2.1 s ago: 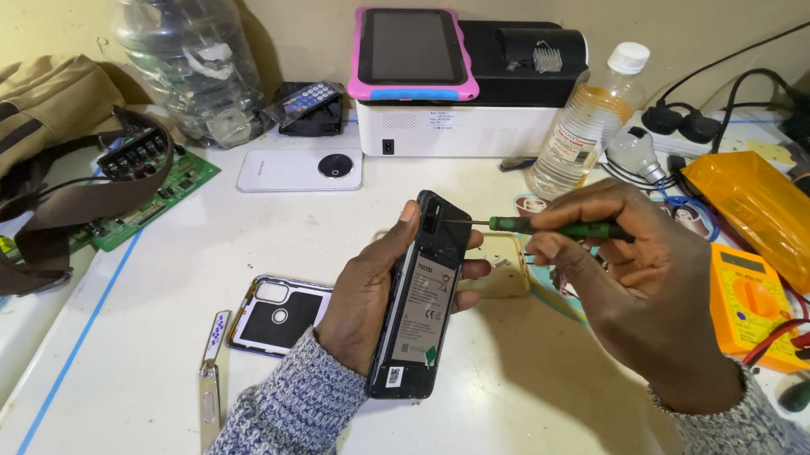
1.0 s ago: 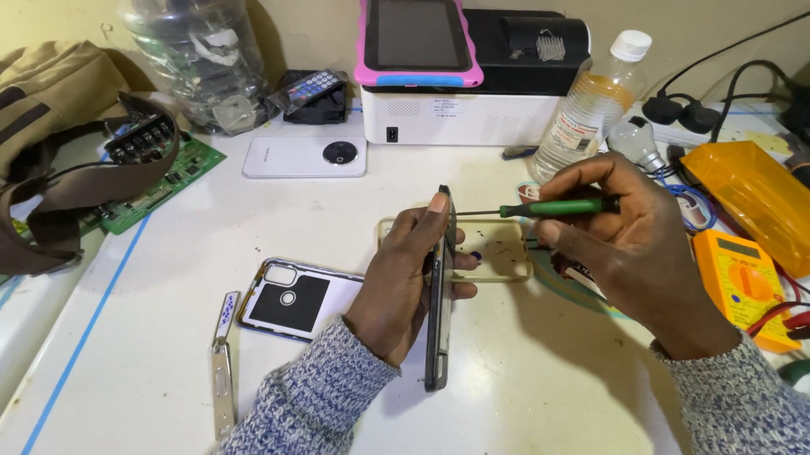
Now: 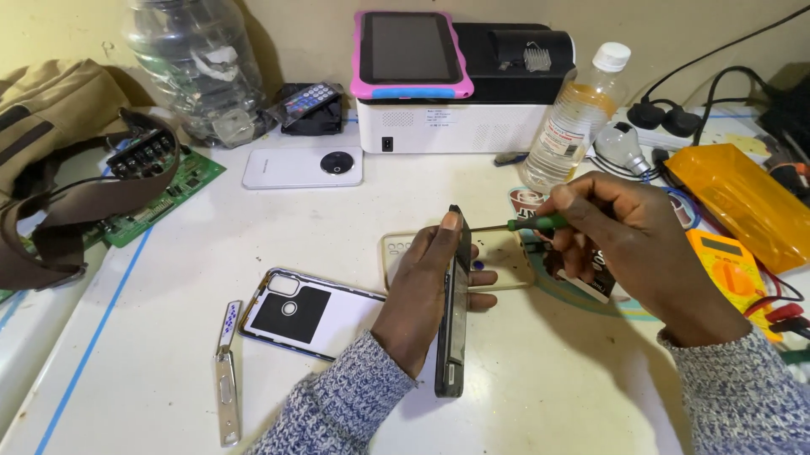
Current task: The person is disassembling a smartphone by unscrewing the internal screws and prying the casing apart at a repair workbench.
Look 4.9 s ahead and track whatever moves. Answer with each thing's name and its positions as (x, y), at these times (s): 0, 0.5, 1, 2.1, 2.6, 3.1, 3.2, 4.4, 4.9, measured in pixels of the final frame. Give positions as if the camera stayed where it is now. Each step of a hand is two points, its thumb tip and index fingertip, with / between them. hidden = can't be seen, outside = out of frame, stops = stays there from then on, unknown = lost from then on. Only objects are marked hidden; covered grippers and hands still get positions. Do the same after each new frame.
black Tecno smartphone body: (454, 301) (464, 302) (465, 305) (518, 309) (503, 307) (489, 287) (486, 287) (463, 335) (462, 333)
green-handled screwdriver: (538, 224) (567, 219) (551, 220) (643, 255) (633, 254) (625, 257) (620, 254) (643, 285) (575, 308)
black motherboard cover plate: (461, 236) (483, 236) (475, 241) (549, 251) (533, 245) (502, 217) (498, 217) (488, 268) (493, 270)
left hand: (452, 216)/(471, 237) (471, 214)/(491, 235) (446, 219)/(494, 234) (535, 221)/(571, 252) (504, 221)/(557, 252) (461, 199)/(538, 220) (459, 200)/(530, 216) (448, 243)/(534, 284) (459, 244)/(521, 240)
right hand: (558, 194)/(544, 218) (570, 229)/(574, 206) (553, 211)/(553, 216) (647, 247)/(647, 247) (638, 248)/(644, 247) (637, 251)/(638, 252) (637, 250)/(636, 239) (645, 297)/(656, 278) (588, 315)/(600, 300)

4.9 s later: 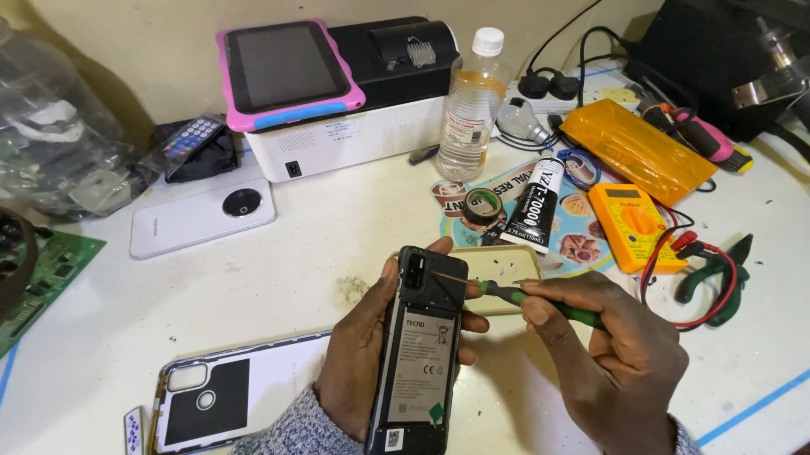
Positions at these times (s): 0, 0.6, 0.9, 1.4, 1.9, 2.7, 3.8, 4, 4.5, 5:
black Tecno smartphone body: (419, 354) (417, 334) (418, 331) (426, 338) (423, 338) (427, 337) (424, 325) (412, 323) (411, 328) (422, 331)
green-handled screwdriver: (519, 297) (607, 384) (573, 405) (555, 240) (526, 282) (527, 277) (538, 237) (540, 225) (518, 254) (521, 260)
black motherboard cover plate: (433, 279) (424, 257) (427, 253) (438, 261) (438, 263) (443, 260) (413, 245) (422, 245) (433, 252) (437, 256)
left hand: (392, 263)/(453, 239) (377, 245)/(468, 266) (378, 243)/(469, 265) (389, 246)/(488, 284) (400, 252)/(463, 230) (402, 252)/(486, 276) (382, 236)/(433, 238) (383, 237)/(434, 246) (394, 240)/(438, 215) (408, 245)/(440, 210)
right hand: (532, 301)/(539, 282) (585, 408)/(577, 373) (569, 402)/(554, 397) (524, 275)/(534, 245) (546, 283)/(544, 269) (541, 281)/(549, 267) (532, 248)/(532, 233) (553, 219)/(539, 214) (514, 259)/(525, 238) (514, 269)/(528, 250)

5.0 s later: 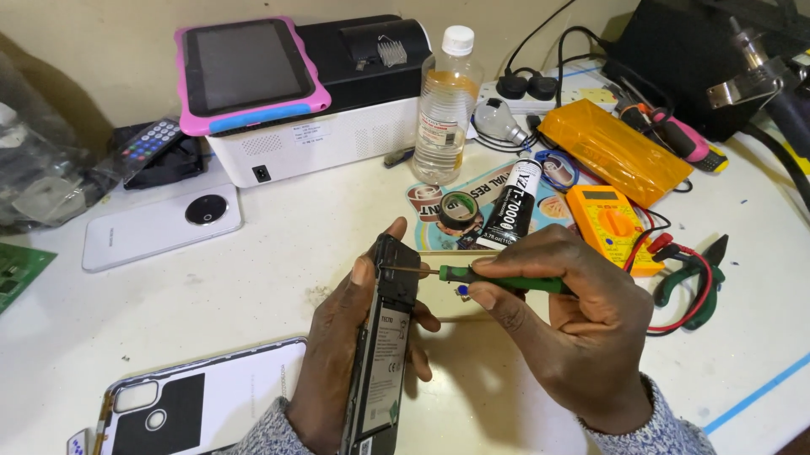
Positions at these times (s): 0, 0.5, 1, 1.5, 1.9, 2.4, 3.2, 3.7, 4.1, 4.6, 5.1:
black Tecno smartphone body: (382, 350) (392, 356) (392, 362) (392, 355) (399, 347) (387, 338) (380, 337) (395, 337) (401, 343) (373, 341) (376, 340)
green-handled screwdriver: (481, 276) (486, 269) (483, 266) (488, 260) (494, 252) (520, 240) (490, 232) (513, 314) (465, 363) (539, 218) (505, 233)
black motherboard cover plate: (399, 269) (401, 275) hidden hidden hidden (389, 254) (400, 263) (410, 258) (412, 262) (396, 258) (393, 257)
left hand: (364, 260)/(404, 219) (384, 273)/(408, 223) (385, 269)/(406, 223) (381, 261)/(406, 219) (393, 260)/(414, 219) (364, 246)/(413, 272) (374, 254)/(413, 223) (394, 256)/(432, 239) (401, 260)/(429, 231) (356, 249)/(408, 224) (359, 251)/(397, 218)
right hand: (474, 285)/(488, 265) (489, 280)/(496, 277) (516, 244)/(490, 260) (507, 250)/(499, 250) (503, 253)/(498, 227) (523, 252)/(527, 232) (501, 242)/(494, 212) (420, 287)/(476, 290) (417, 294)/(463, 309) (575, 220)/(503, 241) (515, 242)/(514, 229)

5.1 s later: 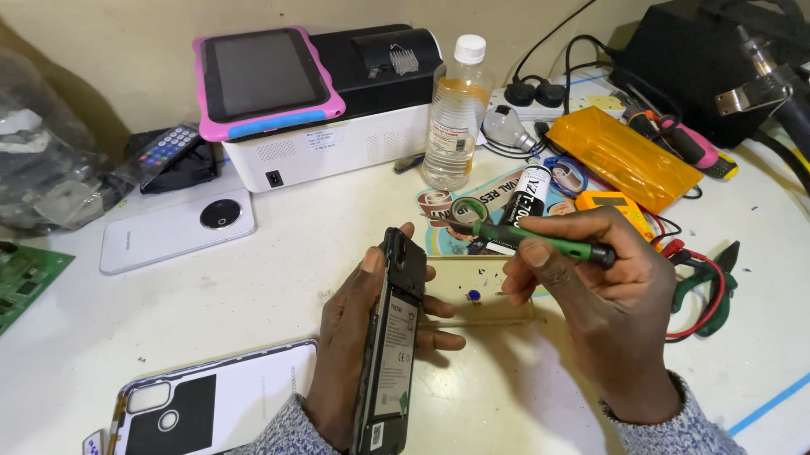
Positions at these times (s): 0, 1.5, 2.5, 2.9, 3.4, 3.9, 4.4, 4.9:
black Tecno smartphone body: (390, 344) (401, 342) (408, 338) (410, 341) (402, 342) (391, 337) (412, 300) (460, 257)
green-handled screwdriver: (519, 238) (512, 251) (501, 226) (465, 294) (490, 262) (493, 240) (480, 268) (537, 240)
black motherboard cover plate: (406, 262) (413, 261) hidden hidden (455, 245) (464, 290) (452, 292) (439, 295)
left hand: (374, 256)/(410, 223) (396, 260)/(418, 228) (401, 255)/(427, 240) (410, 255)/(445, 245) (386, 253)/(423, 251) (374, 252)/(435, 265) (379, 230)/(370, 200) (191, 257)/(173, 197)
right hand: (530, 247)/(528, 234) (519, 267)/(530, 234) (500, 257)/(488, 210) (429, 288)/(422, 224) (482, 245)/(465, 214) (470, 239)/(486, 272) (416, 333)/(470, 314) (478, 282)/(517, 297)

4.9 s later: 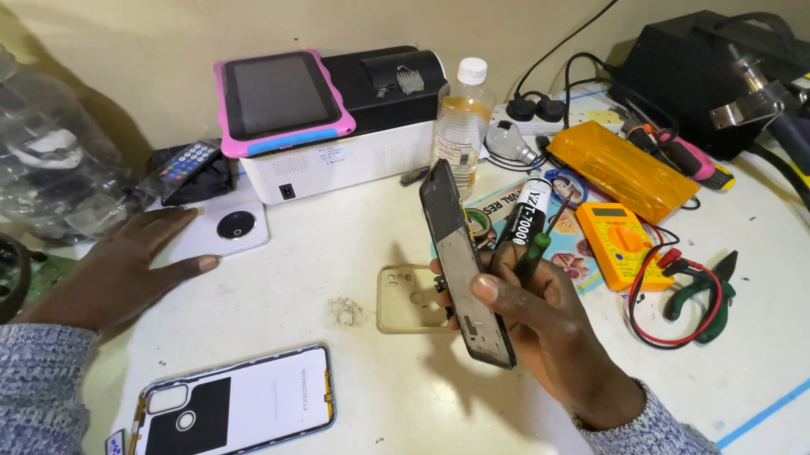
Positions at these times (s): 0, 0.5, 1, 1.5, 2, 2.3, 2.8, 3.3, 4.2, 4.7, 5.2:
black Tecno smartphone body: (466, 263) (474, 257) (473, 260) (473, 261) (479, 256) (494, 254) (457, 253) (423, 251) (379, 216) (378, 215) (372, 207)
green-handled screwdriver: (538, 246) (546, 241) (541, 245) (541, 244) (547, 239) (559, 228) (530, 274) (550, 229) (484, 321) (474, 319) (474, 299)
white smartphone with round camera: (202, 238) (183, 224) (169, 221) (176, 212) (178, 209) (200, 225) (194, 234) stops
left hand: (212, 264)/(196, 209) (158, 216)/(146, 241) (126, 207)/(154, 202) (184, 247)/(159, 172) (170, 232)/(152, 182) (190, 254)/(206, 215) (410, 261)/(408, 225) (404, 234)/(446, 219) (402, 231)/(426, 206) (403, 233)/(433, 212) (389, 233)/(412, 201)
right hand: (483, 285)/(520, 300) (494, 273)/(507, 285) (492, 273)/(480, 279) (492, 273)/(482, 279) (496, 265)/(481, 268) (539, 234)/(464, 231) (455, 296)/(478, 262) (584, 230)/(521, 261) (481, 325)/(483, 299) (472, 327)/(475, 302) (461, 323)/(471, 284)

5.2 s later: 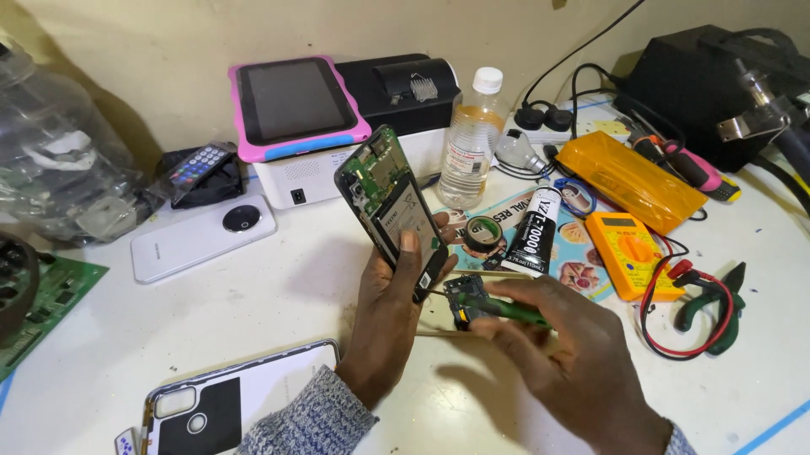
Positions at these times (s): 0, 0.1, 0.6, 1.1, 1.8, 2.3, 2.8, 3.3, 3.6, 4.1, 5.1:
black Tecno smartphone body: (391, 212) (388, 206) (386, 204) (390, 210) (368, 229) (407, 234) (398, 230) (387, 227) (385, 227) (392, 225) (393, 223)
green-handled screwdriver: (494, 306) (491, 291) (495, 269) (505, 278) (555, 265) (555, 270) (568, 257) (517, 299) (513, 299) (522, 293) (512, 293)
left hand: (410, 238)/(430, 206) (412, 233)/(430, 202) (409, 229)/(417, 197) (411, 238)/(424, 205) (435, 250)/(420, 208) (477, 278)/(465, 246) (458, 265)/(455, 226) (420, 229)/(444, 214) (421, 230)/(439, 212) (422, 241)/(435, 208) (425, 242)/(430, 210)
right hand: (482, 330)/(490, 290) (506, 293)/(491, 283) (501, 286)/(492, 257) (498, 295)/(496, 268) (562, 272)/(560, 253) (559, 278)/(558, 261) (569, 253)/(568, 244) (515, 300)/(518, 288) (515, 299)/(517, 288) (515, 289)/(518, 284) (537, 277)/(503, 287)

